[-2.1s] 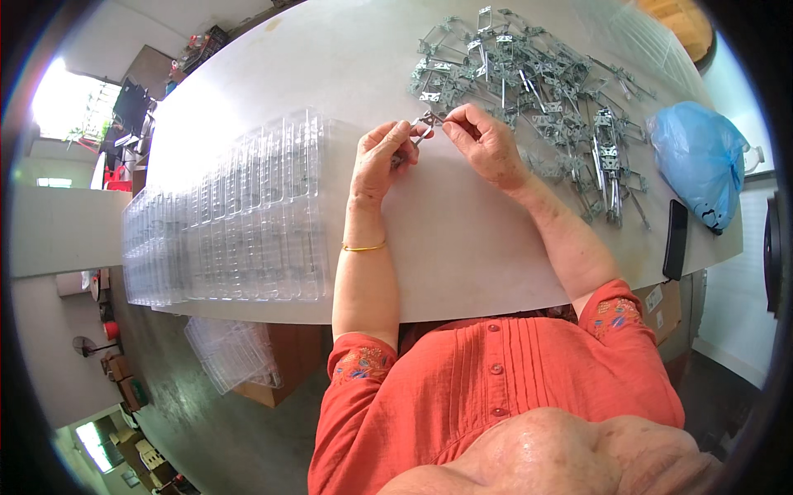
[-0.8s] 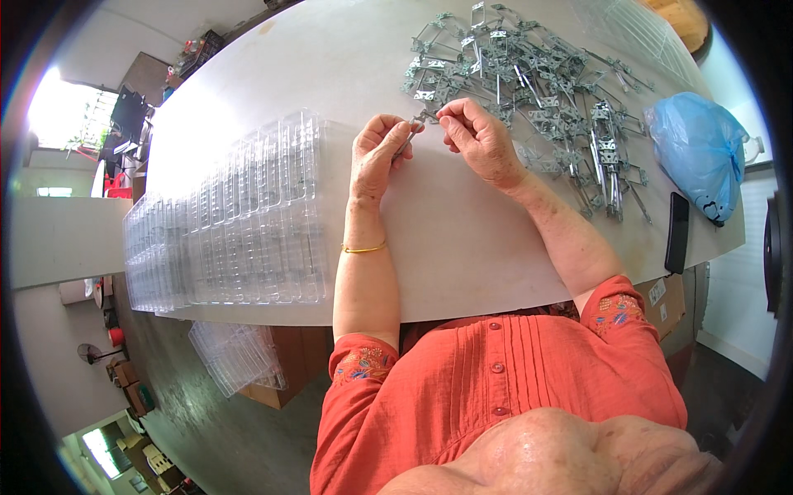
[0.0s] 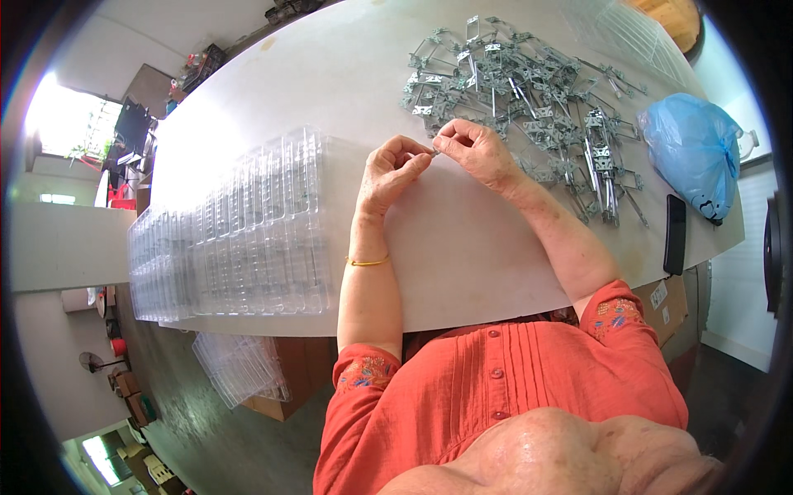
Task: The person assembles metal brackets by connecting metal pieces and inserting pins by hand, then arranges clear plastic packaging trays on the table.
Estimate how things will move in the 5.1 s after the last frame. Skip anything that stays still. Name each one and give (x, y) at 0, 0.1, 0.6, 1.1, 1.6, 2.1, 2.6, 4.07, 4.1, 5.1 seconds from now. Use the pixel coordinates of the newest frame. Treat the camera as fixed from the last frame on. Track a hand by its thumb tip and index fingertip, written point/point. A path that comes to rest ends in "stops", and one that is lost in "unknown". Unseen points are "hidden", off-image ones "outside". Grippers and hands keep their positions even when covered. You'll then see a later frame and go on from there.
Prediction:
metal wire bracket with hinge plates: (428, 153) (433, 156) (402, 145) (410, 145) (427, 155) (417, 147) (412, 144) (431, 149) (432, 149) (434, 138)
thin metal pin tool: (432, 130) (432, 130) (432, 128) (430, 131) (444, 150) (437, 143) (430, 136) hidden hidden hidden
left hand: (426, 157)/(424, 154) (432, 159)/(430, 157) (390, 134)/(401, 142) (402, 139)/(408, 144) (418, 152)/(421, 156) (412, 146)/(417, 156) (402, 137)/(412, 143) (432, 152)/(429, 149) (433, 152)/(430, 149) (419, 140)/(419, 136)
right hand: (438, 142)/(441, 146) (439, 137)/(441, 142) (438, 133)/(438, 136) (439, 136)/(438, 142) (444, 136)/(439, 149) (450, 126)/(453, 134) (439, 139)/(436, 147) (442, 134)/(441, 138) (442, 135)/(441, 140) (452, 128)/(452, 125)

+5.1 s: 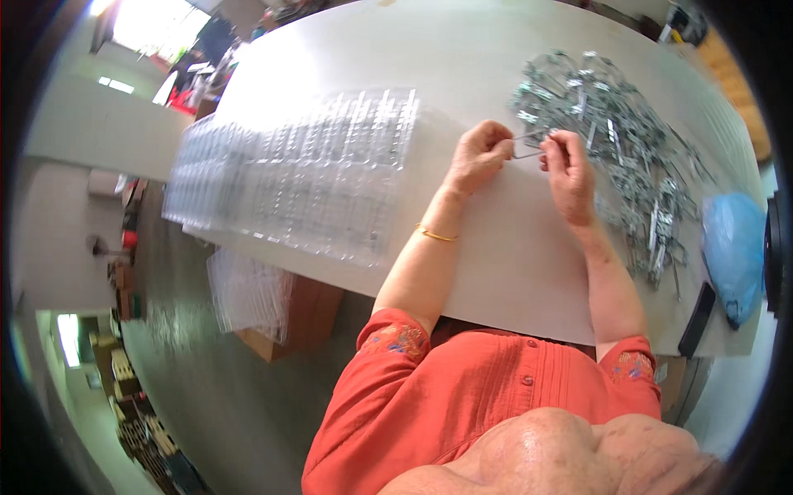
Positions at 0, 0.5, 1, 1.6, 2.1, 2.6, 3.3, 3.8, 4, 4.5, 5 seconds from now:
metal wire bracket with hinge plates: (527, 146) (513, 133) (494, 95) (250, 184) (237, 202) (240, 198) hidden hidden hidden hidden hidden
thin metal pin tool: hidden (561, 132) (546, 135) (544, 141) (542, 146) (543, 146) (542, 146) (529, 146) (526, 148) (493, 166) (484, 170)
left hand: (511, 143)/(512, 139) (498, 134)/(500, 130) (476, 104)/(479, 100) (240, 183)/(244, 184) (229, 203)/(231, 205) (232, 199)/(234, 200) (234, 206)/(238, 208) (231, 163)/(231, 180) (294, 117)/(279, 155) (559, 96)/(528, 99) (533, 138)/(550, 123)
right hand: (546, 143)/(547, 140) (558, 142)/(557, 136) (547, 142)/(545, 138) (535, 148)/(536, 146) (542, 152)/(541, 149) (543, 152)/(542, 150) (542, 154)/(541, 153) (534, 153)/(536, 150) (530, 155)/(533, 151) (502, 174)/(506, 170) (489, 174)/(488, 169)

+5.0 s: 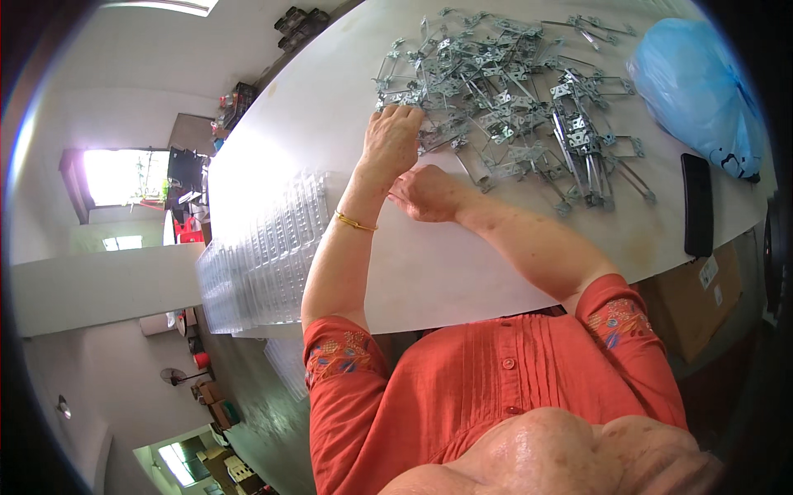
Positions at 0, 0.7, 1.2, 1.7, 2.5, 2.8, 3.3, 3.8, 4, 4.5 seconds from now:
metal wire bracket with hinge plates: (399, 101) (378, 131) (356, 155) (362, 138) (360, 136) (370, 133) (369, 134) (370, 134) (372, 135) (384, 131)
thin metal pin tool: (389, 196) (391, 189) (395, 177) (392, 154) (360, 121) hidden hidden hidden hidden hidden
left hand: (415, 140)/(420, 117) (382, 130)/(392, 115) (337, 151)/(371, 142) (343, 138)/(376, 130) (346, 132)/(378, 130) (355, 130)/(383, 130) (356, 131)/(384, 132) (358, 131)/(384, 130) (362, 131)/(387, 131) (378, 130)/(394, 139)
right hand: (394, 197)/(394, 192) (396, 192)/(400, 189) (405, 178)/(407, 174) (400, 162)/(404, 161) (364, 120)/(368, 119) (370, 119)/(375, 119) (370, 122)/(376, 122) (370, 120)/(376, 121) (370, 122)/(377, 121) (375, 117)/(381, 120)

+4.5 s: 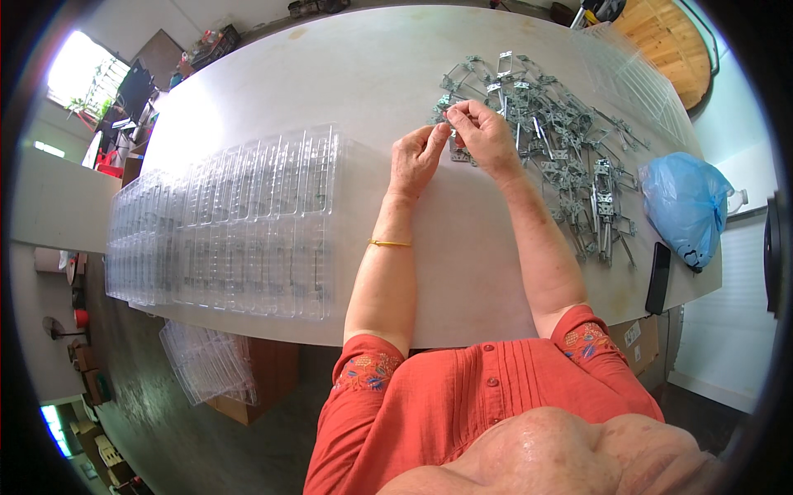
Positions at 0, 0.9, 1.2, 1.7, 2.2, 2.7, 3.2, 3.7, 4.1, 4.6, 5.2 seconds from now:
metal wire bracket with hinge plates: (445, 129) (424, 126) (427, 125) (434, 126) (448, 133) (452, 136) (426, 124) (433, 123) (430, 125) (436, 123) (423, 112)
left hand: (446, 125)/(442, 141) (411, 112)/(435, 124) (415, 113)/(437, 124) (429, 118)/(444, 129) (445, 129)/(450, 143) (449, 130)/(456, 144) (416, 112)/(438, 127) (425, 118)/(440, 129) (420, 115)/(435, 126) (430, 118)/(444, 132) (420, 122)/(418, 95)

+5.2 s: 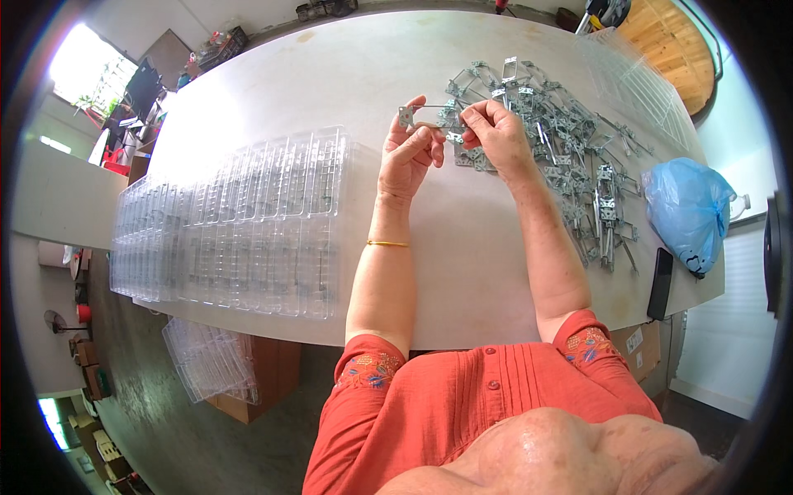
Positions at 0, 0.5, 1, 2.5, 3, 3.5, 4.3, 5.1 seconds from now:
metal wire bracket with hinge plates: (428, 116) (426, 127) (426, 141) (442, 144) (426, 148) (422, 143) (438, 149) (451, 146)
left hand: (424, 126)/(423, 99) (410, 116)/(427, 107) (415, 120)/(439, 125) (451, 139)/(457, 145) (429, 130)/(449, 134) (416, 124)/(442, 128) (438, 138)/(451, 145) (453, 149)/(459, 152)
right hand: (466, 109)/(464, 116) (459, 115)/(461, 119) (449, 121)/(452, 121) (454, 130)/(455, 132) (468, 105)/(466, 112) (454, 121)/(457, 126) (458, 121)/(448, 127) (460, 124)/(462, 135)

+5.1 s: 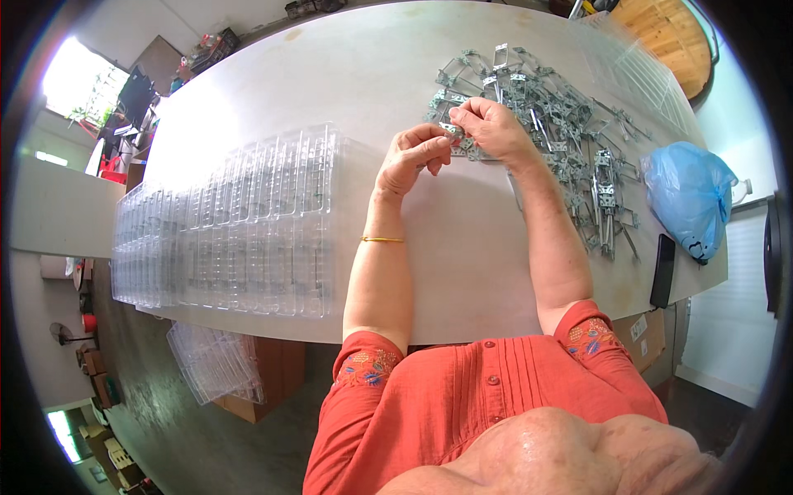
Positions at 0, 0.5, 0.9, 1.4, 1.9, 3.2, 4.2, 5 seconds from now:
metal wire bracket with hinge plates: (444, 136) (415, 137) (414, 136) (421, 133) (425, 133) (450, 123) (455, 114) (430, 132)
thin metal pin tool: hidden (456, 99) (433, 118) (433, 120) (437, 122) (462, 77) (476, 66) hidden
left hand: (445, 139)/(452, 142) (411, 117)/(432, 122) (408, 116)/(425, 124) (420, 121)/(428, 123) (423, 122)/(431, 124) (417, 115)/(434, 118) (435, 117)/(438, 120) (414, 129)/(420, 130)
right hand: (451, 114)/(455, 125) (457, 102)/(457, 110) (442, 121)/(441, 127) (442, 123)/(444, 130) (447, 125)/(450, 135) (470, 87)/(466, 92) (478, 81)/(476, 82) (727, 241)/(725, 271)

